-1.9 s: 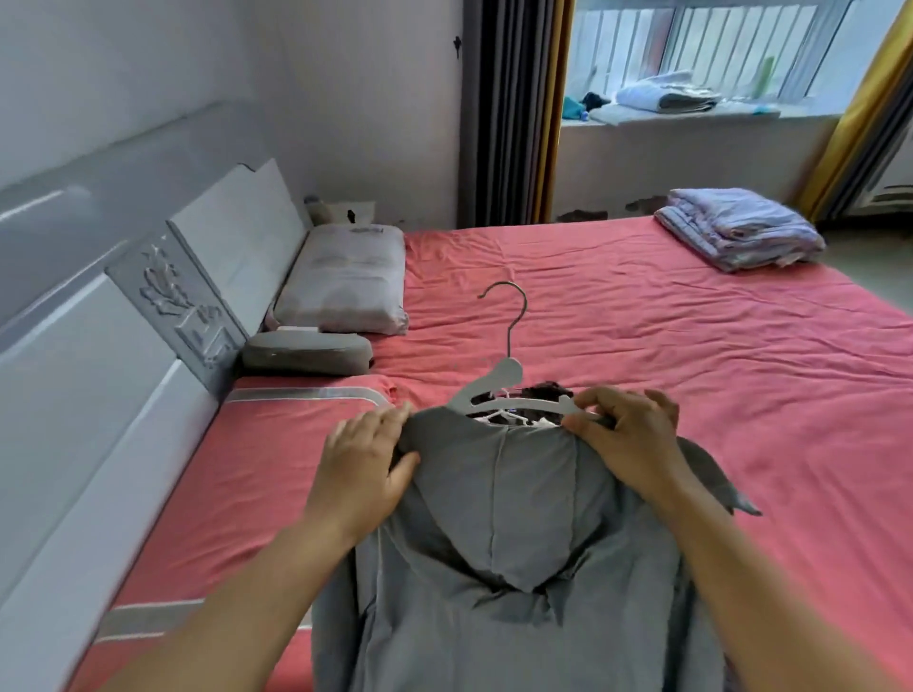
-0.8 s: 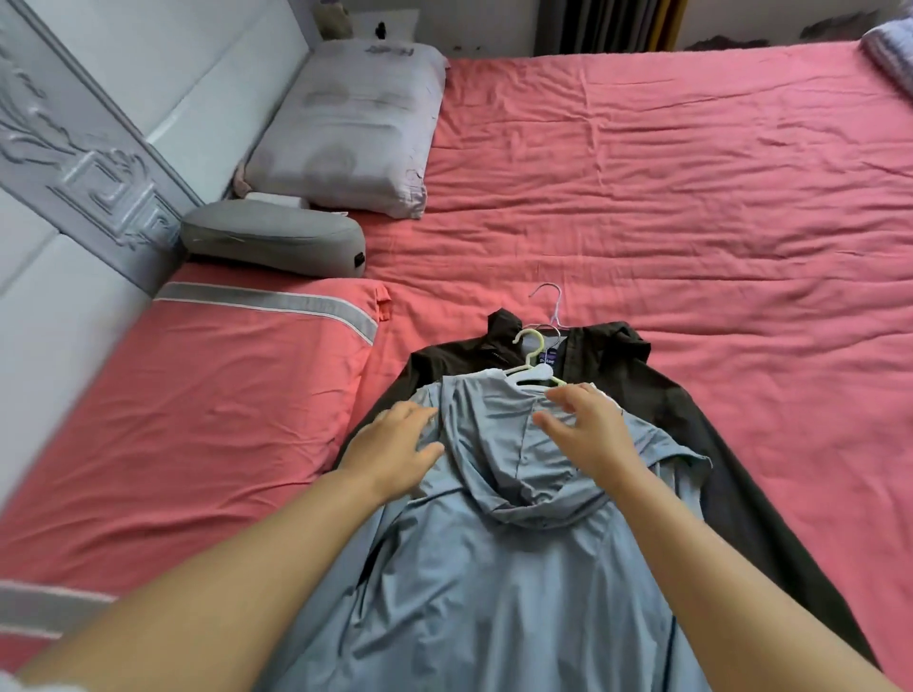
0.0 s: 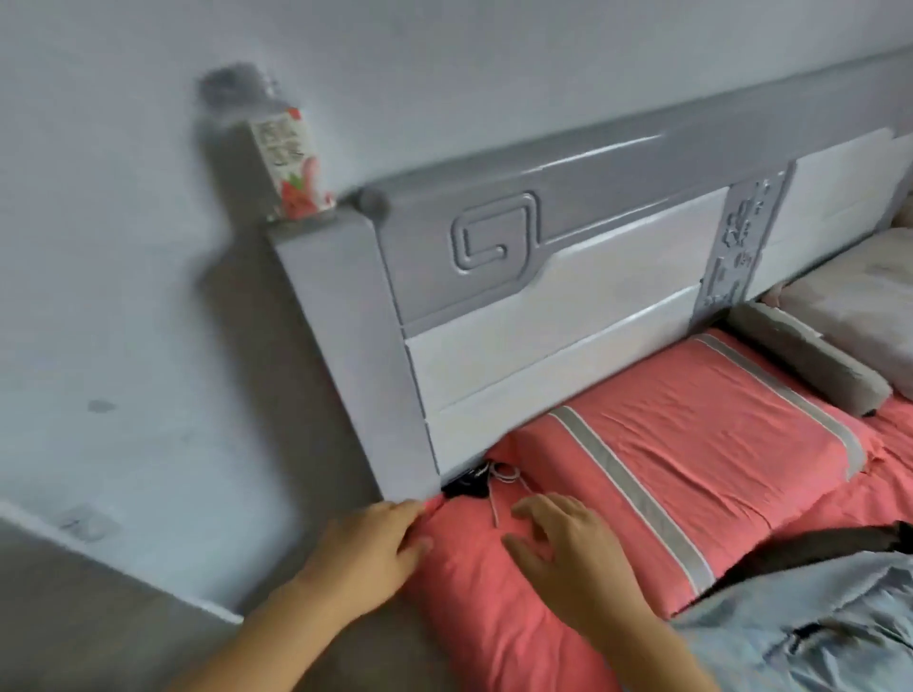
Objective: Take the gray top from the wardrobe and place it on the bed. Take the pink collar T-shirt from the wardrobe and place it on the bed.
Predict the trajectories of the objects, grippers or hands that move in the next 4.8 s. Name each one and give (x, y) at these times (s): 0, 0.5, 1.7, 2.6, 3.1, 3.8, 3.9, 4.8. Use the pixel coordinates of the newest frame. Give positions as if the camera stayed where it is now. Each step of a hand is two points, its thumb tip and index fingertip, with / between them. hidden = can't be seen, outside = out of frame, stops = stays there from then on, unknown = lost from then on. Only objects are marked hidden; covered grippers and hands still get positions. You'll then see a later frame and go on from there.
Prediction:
left hand: (438, 525)/(441, 483) outside unknown
right hand: (500, 541)/(508, 532) outside unknown

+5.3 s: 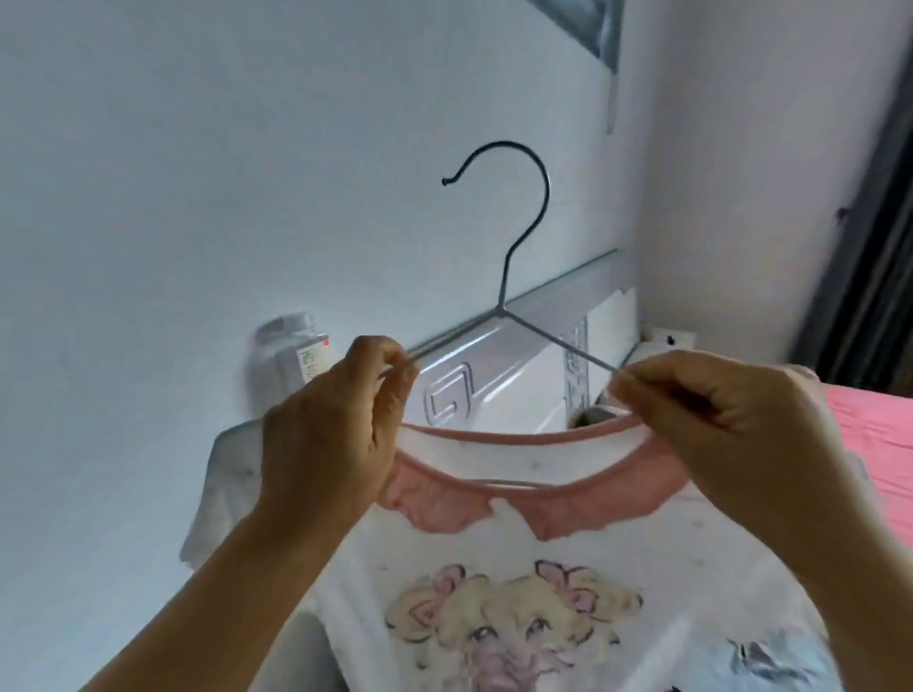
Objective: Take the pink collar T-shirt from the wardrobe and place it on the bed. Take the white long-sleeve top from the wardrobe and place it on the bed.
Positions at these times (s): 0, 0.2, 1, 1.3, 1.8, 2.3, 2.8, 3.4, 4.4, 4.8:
pink-collared cartoon T-shirt on hanger: (514, 606) (581, 584) (867, 646) (849, 656) outside outside outside stops
left hand: (413, 363)/(398, 371) (512, 322)/(487, 330) (825, 383)/(790, 394) (848, 451)/(820, 458) (824, 521)/(816, 517) (808, 547)/(800, 534) (706, 543)/(696, 532) outside unknown
right hand: (609, 388)/(611, 402) (726, 362)/(732, 352) outside outside outside (895, 603)/(901, 590) (742, 551)/(741, 544) outside unknown

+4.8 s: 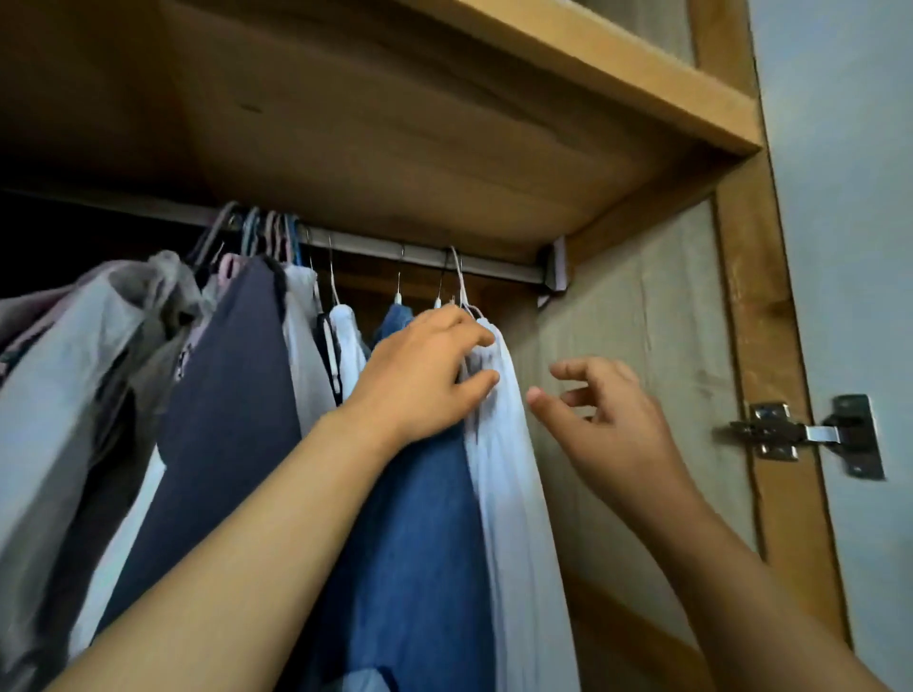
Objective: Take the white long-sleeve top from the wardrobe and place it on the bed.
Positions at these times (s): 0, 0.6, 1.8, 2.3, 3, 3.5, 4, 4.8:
white long-sleeve top with red piping on hanger: (521, 528) (526, 434) (599, 503) outside hidden hidden hidden hidden
left hand: (497, 371)/(495, 336) (491, 342)/(473, 333) (516, 392)/(525, 373) (731, 559)/(676, 438) unknown
right hand: (530, 385)/(546, 359) (526, 334)/(517, 324) (580, 420)/(588, 352) unknown

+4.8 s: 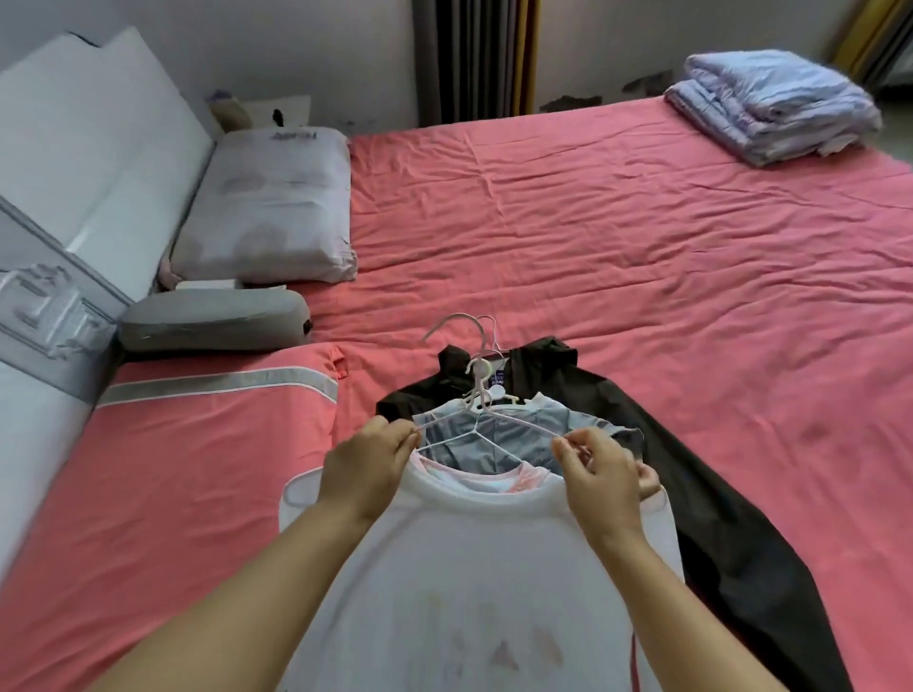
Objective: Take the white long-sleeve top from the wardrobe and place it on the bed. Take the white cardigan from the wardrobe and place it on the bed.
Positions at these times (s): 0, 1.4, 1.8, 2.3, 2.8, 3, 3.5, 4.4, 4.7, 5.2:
white long-sleeve top with red piping on hanger: (478, 592) outside stops
left hand: (418, 424)/(418, 427) outside unknown
right hand: (558, 436)/(560, 450) outside unknown

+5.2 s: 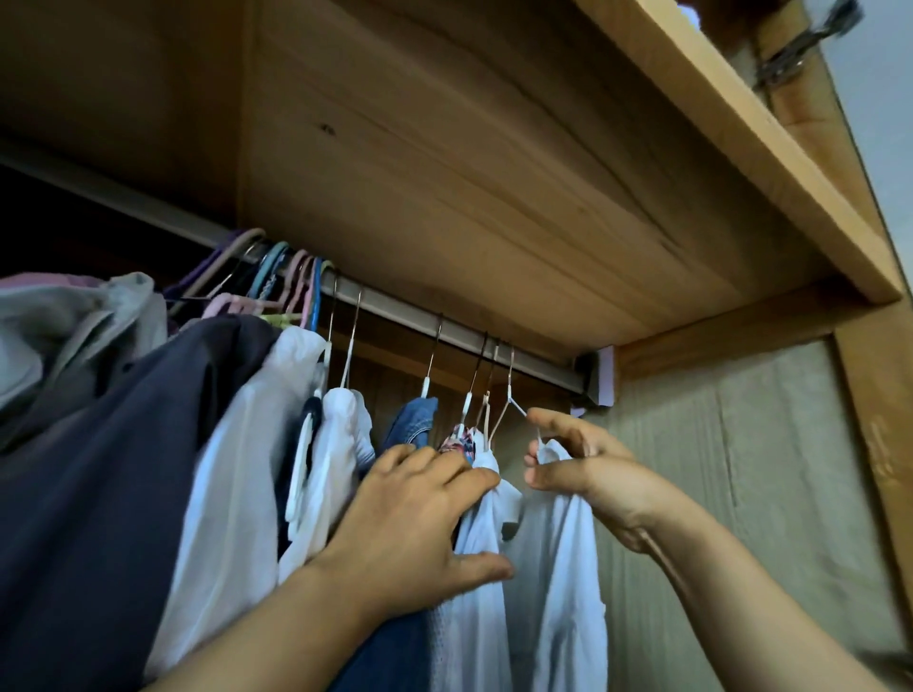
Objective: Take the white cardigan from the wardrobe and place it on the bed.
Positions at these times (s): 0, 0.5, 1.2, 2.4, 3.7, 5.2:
white scoop-neck cardigan on hanger: (559, 585) (576, 582) outside hidden hidden hidden
left hand: (529, 570)/(509, 469) (535, 568)/(513, 486) (536, 552)/(510, 478) unknown
right hand: (514, 489)/(518, 414) (529, 468)/(534, 401) (676, 564)/(652, 443) unknown

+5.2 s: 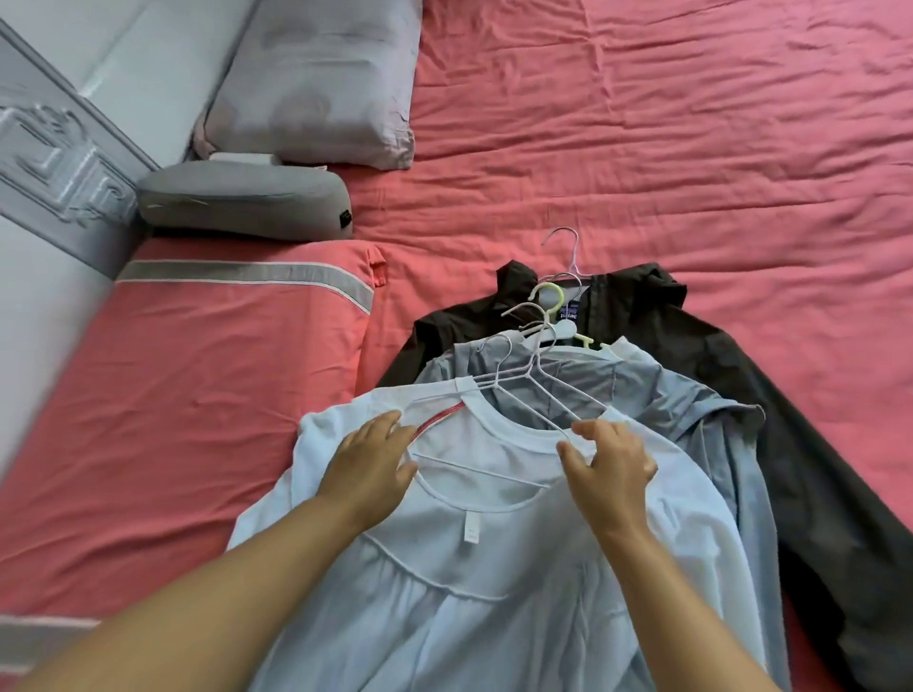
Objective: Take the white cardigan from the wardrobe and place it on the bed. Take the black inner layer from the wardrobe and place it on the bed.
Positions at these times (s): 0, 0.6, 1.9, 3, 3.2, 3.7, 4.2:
white scoop-neck cardigan on hanger: (478, 592) outside hidden hidden hidden hidden hidden
left hand: (416, 451)/(418, 413) (129, 652)/(149, 611) unknown
right hand: (564, 446)/(570, 432) (215, 631)/(244, 590) unknown

